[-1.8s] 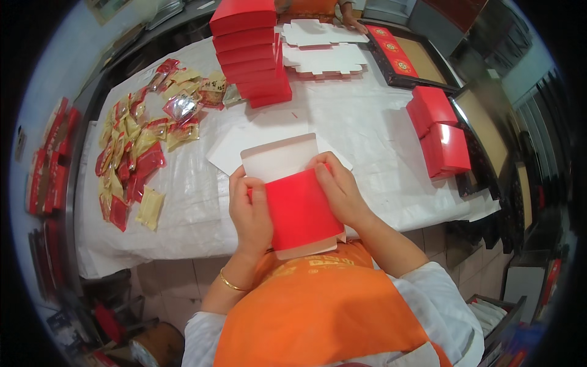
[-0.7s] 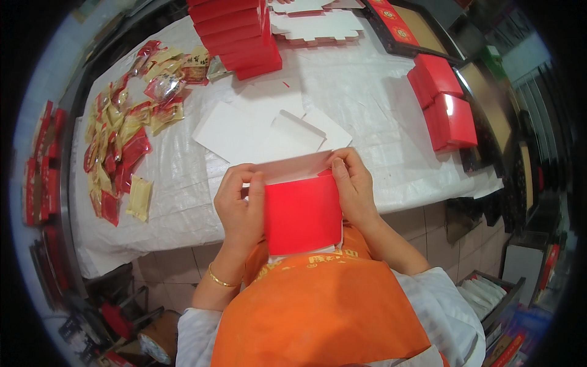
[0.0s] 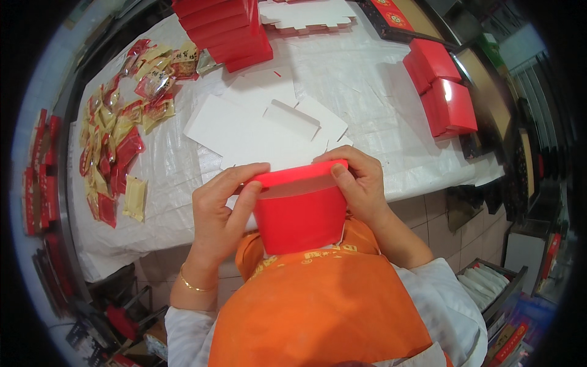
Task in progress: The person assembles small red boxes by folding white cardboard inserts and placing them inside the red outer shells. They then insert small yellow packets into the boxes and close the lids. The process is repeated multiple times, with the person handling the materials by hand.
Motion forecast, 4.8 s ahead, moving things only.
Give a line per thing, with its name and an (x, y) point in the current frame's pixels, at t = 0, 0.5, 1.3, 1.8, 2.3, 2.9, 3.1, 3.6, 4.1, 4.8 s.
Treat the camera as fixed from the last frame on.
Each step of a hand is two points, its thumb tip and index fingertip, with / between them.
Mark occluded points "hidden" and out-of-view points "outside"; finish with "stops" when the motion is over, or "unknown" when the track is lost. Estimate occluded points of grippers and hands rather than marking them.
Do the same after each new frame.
red cardboard box: (300, 207) (303, 212) (311, 210) (308, 205) (302, 199) (291, 123) (231, 161) (192, 196) (210, 198) (255, 190)
red and yellow snack packet: (155, 86) (155, 86) (155, 86) (155, 86) (155, 86) (155, 86) (155, 86) (155, 86) (163, 88) (175, 160)
left hand: (253, 183)/(263, 170) (258, 192)/(269, 181) (297, 207)/(293, 160) (288, 195)/(278, 149) (272, 183)/(279, 157) (231, 189)/(214, 167) (231, 186)/(220, 173) (190, 209)/(183, 206) (207, 212)/(202, 204) (250, 202)/(238, 185)
right hand: (333, 166)/(319, 164) (340, 182)/(318, 175) (331, 191)/(302, 177) (322, 179)/(283, 165) (319, 175)/(289, 164) (325, 110)/(331, 81) (254, 162)/(268, 126) (198, 115)/(178, 106) (175, 90)/(155, 80) (207, 161)/(173, 142)

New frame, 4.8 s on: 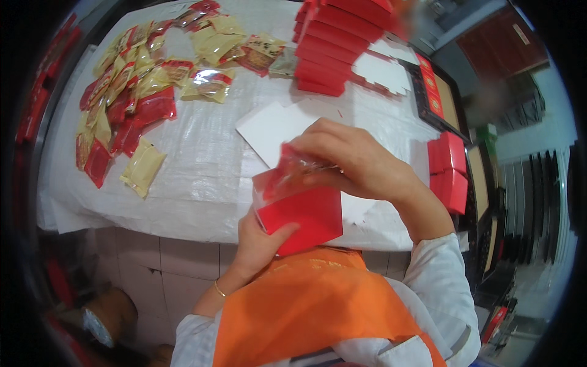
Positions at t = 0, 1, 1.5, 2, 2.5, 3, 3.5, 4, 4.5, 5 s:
red cardboard box: (301, 215) (345, 239) (347, 241) (350, 244) (347, 246) (345, 246) (340, 245) stops
red and yellow snack packet: (295, 172) (356, 226) (355, 228) (358, 235) (350, 237) (355, 236) (348, 234) (350, 236) hidden hidden
left hand: (295, 225)/(282, 203) (317, 231)/(321, 204) (321, 232)/(326, 205) (320, 223)/(325, 205) (317, 216)/(328, 208) (313, 230)/(324, 221) (316, 232)/(316, 223) (313, 224)/(318, 224) (315, 228)/(317, 218) (315, 228)/(324, 221)
right hand: (307, 182)/(290, 149) (376, 230)/(370, 220) (374, 230)/(364, 216) (373, 237)/(367, 224) (375, 240)/(368, 221) (372, 236)/(368, 225) (369, 231)/(366, 231) (371, 230)/(376, 212) (367, 230)/(358, 223) (366, 238)/(356, 225)

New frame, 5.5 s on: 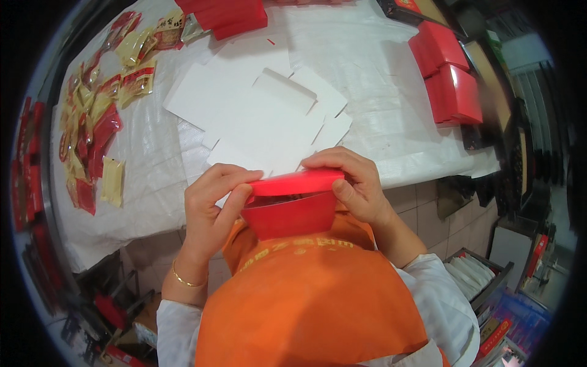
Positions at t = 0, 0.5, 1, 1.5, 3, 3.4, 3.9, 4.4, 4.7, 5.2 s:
left hand: (244, 187)/(255, 175) (246, 198)/(255, 183) (243, 201)/(255, 183) (243, 208)/(255, 188) (253, 204)/(265, 183) (255, 206)/(271, 187) (257, 199)/(275, 184) (256, 204)/(276, 189) (256, 207)/(275, 188) (252, 213)/(269, 185)
right hand: (328, 178)/(311, 165) (324, 181)/(308, 173) (323, 181)/(303, 172) (318, 184)/(298, 174) (325, 191)/(292, 179) (328, 196)/(295, 182) (332, 194)/(297, 183) (330, 202)/(292, 190) (332, 201)/(294, 190) (335, 199)/(302, 188)

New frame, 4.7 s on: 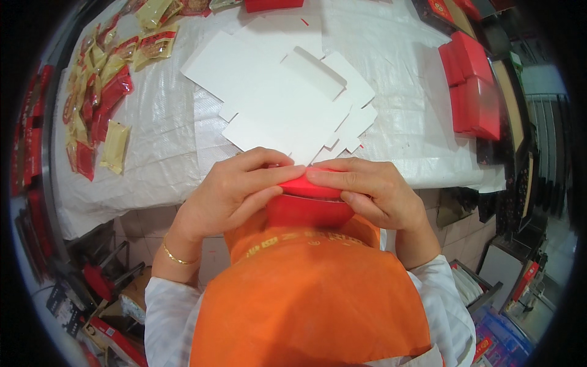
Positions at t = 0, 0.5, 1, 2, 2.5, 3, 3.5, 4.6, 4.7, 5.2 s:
red cardboard box: (309, 197) (312, 195) (311, 195) (325, 149) (482, 103) (490, 108) stops
left hand: (274, 189)/(298, 170) (270, 195)/(293, 166) (283, 198)/(297, 177) (292, 133)/(287, 105) (274, 135)/(267, 99) (248, 149)/(233, 123) (234, 154)/(228, 131) (270, 161)/(274, 146) (271, 156)/(274, 144) (278, 132)/(282, 122)
right hand: (353, 192)/(317, 176) (358, 191)/(325, 174) (339, 196)/(313, 166) (351, 156)/(371, 118) (497, 111)/(496, 106) (377, 103)/(376, 85) (335, 91)/(337, 87) (300, 171)/(297, 148) (302, 166)/(297, 144) (314, 141)/(308, 132)

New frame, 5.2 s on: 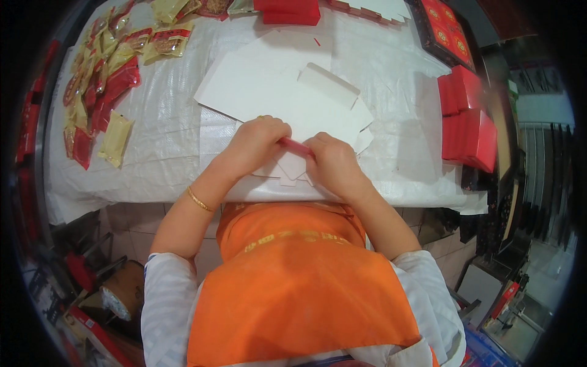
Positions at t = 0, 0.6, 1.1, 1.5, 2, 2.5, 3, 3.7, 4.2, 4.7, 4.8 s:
red and white cardboard box blank: (283, 106) (283, 101) (283, 109) (283, 109) (282, 109) (281, 102) (280, 115) (289, 126) (325, 121) (333, 179) (330, 172)
left hand: (279, 146)/(284, 137) (287, 142)/(289, 131) (278, 158)/(282, 142) (281, 160)/(282, 140) (276, 160)/(280, 139) (268, 129)/(255, 100) (262, 134)/(235, 106) (253, 122)/(247, 111) (247, 190)/(249, 154) (291, 222)/(316, 199) (295, 218)/(310, 199)
right hand: (312, 158)/(307, 149) (306, 150)/(311, 140) (300, 169)/(306, 160) (298, 169)/(306, 160) (300, 168)/(306, 160) (320, 137)/(322, 137) (280, 158)/(278, 149) (363, 160)/(384, 133) (399, 125)/(398, 110) (361, 119)/(344, 103) (356, 120)/(339, 105)

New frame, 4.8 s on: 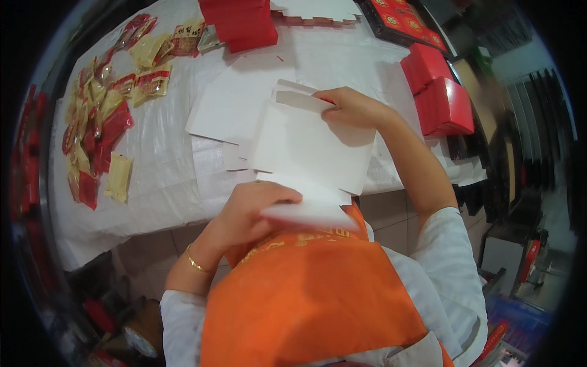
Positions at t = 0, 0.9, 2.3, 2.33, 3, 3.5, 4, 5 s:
red and white cardboard box blank: (309, 165) (293, 189) (293, 186) (293, 186) (293, 190) (290, 189) (284, 189) (284, 188)
left hand: (288, 214)/(297, 194) (285, 195)/(282, 178) (295, 191)/(286, 177) (295, 192)/(286, 177) (293, 193)/(287, 178) (290, 194)/(283, 180) (282, 190)/(273, 169) (282, 191)/(277, 174)
right hand: (327, 118)/(310, 109) (302, 157)/(285, 149) (306, 167)/(301, 163) (306, 167)/(301, 164) (306, 171)/(302, 169) (301, 171)/(310, 168) (295, 172)/(304, 170) (296, 174)/(304, 172)

